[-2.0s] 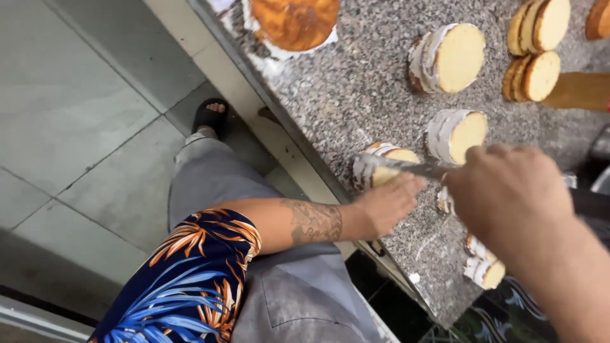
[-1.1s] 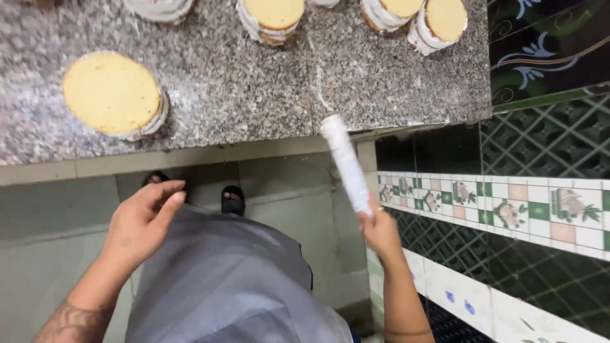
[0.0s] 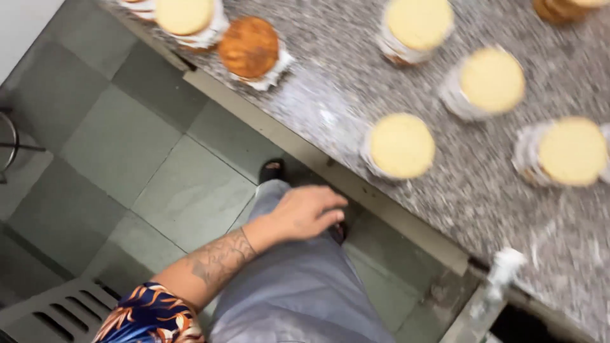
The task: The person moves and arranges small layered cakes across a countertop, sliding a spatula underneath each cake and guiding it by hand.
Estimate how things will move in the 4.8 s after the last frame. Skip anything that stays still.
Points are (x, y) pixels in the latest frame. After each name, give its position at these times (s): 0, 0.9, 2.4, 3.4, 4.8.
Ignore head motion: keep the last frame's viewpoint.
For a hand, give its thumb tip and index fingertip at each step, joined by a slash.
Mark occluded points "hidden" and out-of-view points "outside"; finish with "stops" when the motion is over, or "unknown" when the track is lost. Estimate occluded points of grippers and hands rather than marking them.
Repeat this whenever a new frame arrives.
long metal spatula with black handle: hidden (374, 136) (375, 71) outside (507, 268)
left hand: (338, 212)/(340, 200) (275, 78)/(284, 42) (303, 112)/(325, 82) (357, 149)/(355, 113) (500, 243)/(505, 235)

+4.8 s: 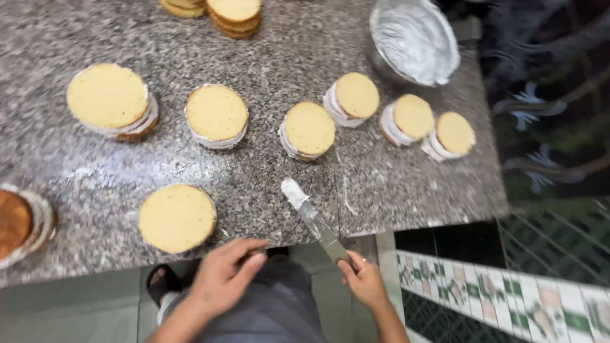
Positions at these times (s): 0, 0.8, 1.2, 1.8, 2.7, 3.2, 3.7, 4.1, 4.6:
long metal spatula with black handle: (322, 232) (236, 172) (130, 208) outside outside outside outside outside outside
left hand: (262, 260)/(266, 246) (183, 298)/(181, 285) outside outside outside outside outside outside outside
right hand: (342, 260)/(342, 252) (268, 195)/(261, 188) (169, 232)/(161, 219) outside outside outside outside outside outside

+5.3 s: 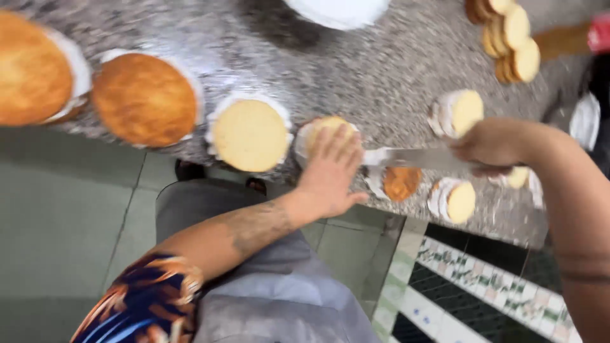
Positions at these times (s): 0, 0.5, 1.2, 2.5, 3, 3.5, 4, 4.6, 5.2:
long metal spatula with black handle: (438, 157) (362, 108) (429, 181) (368, 264) (293, 213) (325, 213) (362, 188) (416, 136) (382, 117)
pale-topped layered cream cake: (328, 143) (320, 147) (350, 172) (336, 165) (334, 164) (329, 156) (333, 153) (349, 157) (348, 169)
left hand: (362, 198)/(359, 147) (356, 203)/(360, 147) (399, 260)/(399, 225) (329, 207)/(337, 164) (324, 211)/(337, 167) (323, 204)/(338, 165) (330, 206)/(343, 167) (376, 216)/(378, 170) (313, 209)/(309, 160)
right hand: (452, 153)/(468, 169) (383, 97)/(382, 104) (415, 211)/(410, 201) (364, 295)/(363, 286) (279, 270)/(287, 249) (326, 266)/(330, 250) (394, 240)/(391, 218) (472, 141)/(444, 133) (435, 131)/(414, 124)

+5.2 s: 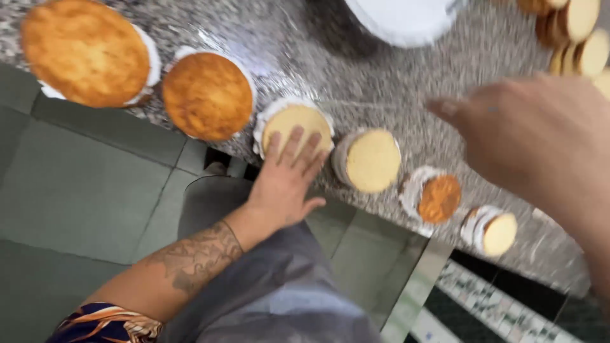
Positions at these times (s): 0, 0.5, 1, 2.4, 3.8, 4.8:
long metal spatula with black handle: (410, 106) (404, 93) (310, 96) (382, 117) (343, 99) (364, 216)
left hand: (324, 205)/(325, 150) (338, 194)/(326, 140) (376, 186)/(349, 132) (311, 133)/(313, 90) (376, 215)/(360, 190) (324, 238)/(325, 225)
right hand: (473, 124)/(449, 117) (459, 91)/(434, 97) (347, 87)/(343, 91) (443, 96)/(442, 111) (365, 104)/(370, 97) (355, 267)/(361, 251)

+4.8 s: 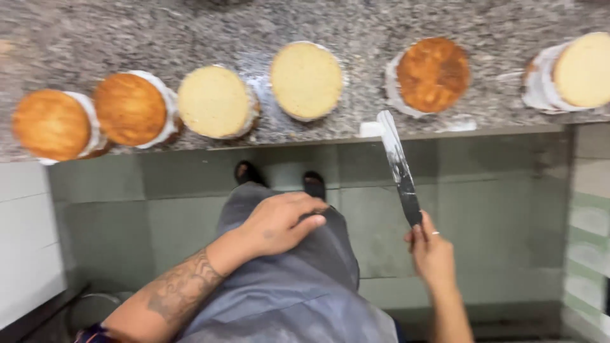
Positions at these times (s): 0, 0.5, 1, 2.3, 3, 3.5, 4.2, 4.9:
long metal spatula with black handle: (402, 176) (271, 181) (245, 193) (271, 181) (126, 158) (108, 75) outside outside
golden-brown-topped layered cream cake: (55, 125) (55, 125) (55, 125) (55, 125) (11, 84) (10, 79) outside outside
left hand: (317, 219)/(320, 206) (214, 143)/(225, 98) (214, 144)/(227, 100) (130, 162)/(132, 114) (30, 127)/(8, 81) (33, 125)/(17, 73) (27, 123)/(10, 63) (99, 172)/(106, 144)
right hand: (414, 235)/(416, 215) (269, 226)/(275, 210) (222, 246)/(234, 226) (285, 236)/(283, 226) (130, 169)/(140, 183) (132, 118)/(131, 112) outside outside

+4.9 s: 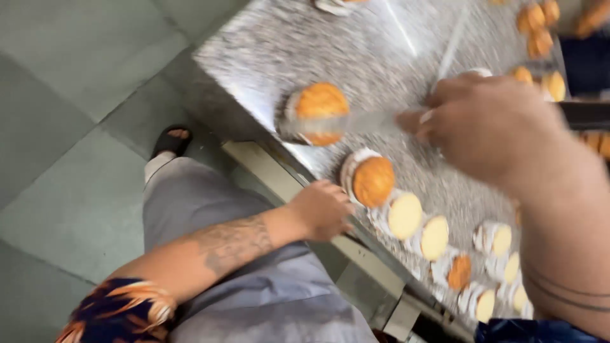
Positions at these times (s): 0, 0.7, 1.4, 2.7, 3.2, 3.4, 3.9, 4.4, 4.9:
long metal spatula with black handle: (400, 120) (461, 188) (411, 163) (457, 254) (436, 150) (420, 138) (423, 129) (337, 79) (378, 80)
golden-brown-topped layered cream cake: (316, 113) (316, 113) (316, 113) (316, 113) (316, 113) (316, 113) (316, 113) (307, 84) (301, 92)
left hand: (353, 236)/(353, 212) (364, 232)/(385, 192) (389, 283)/(403, 245) (368, 212)/(383, 181) (367, 228)/(381, 191) (377, 254)/(389, 219) (306, 173)/(314, 145) (314, 150)/(329, 114) (309, 163)/(326, 126)
right hand: (439, 132)/(423, 129) (483, 193)/(465, 184) (445, 182)/(453, 176) (487, 267)/(484, 271) (464, 145)/(446, 157) (433, 139)/(427, 150) (457, 169)/(450, 154) (372, 128)/(364, 106) (424, 85)/(408, 94)

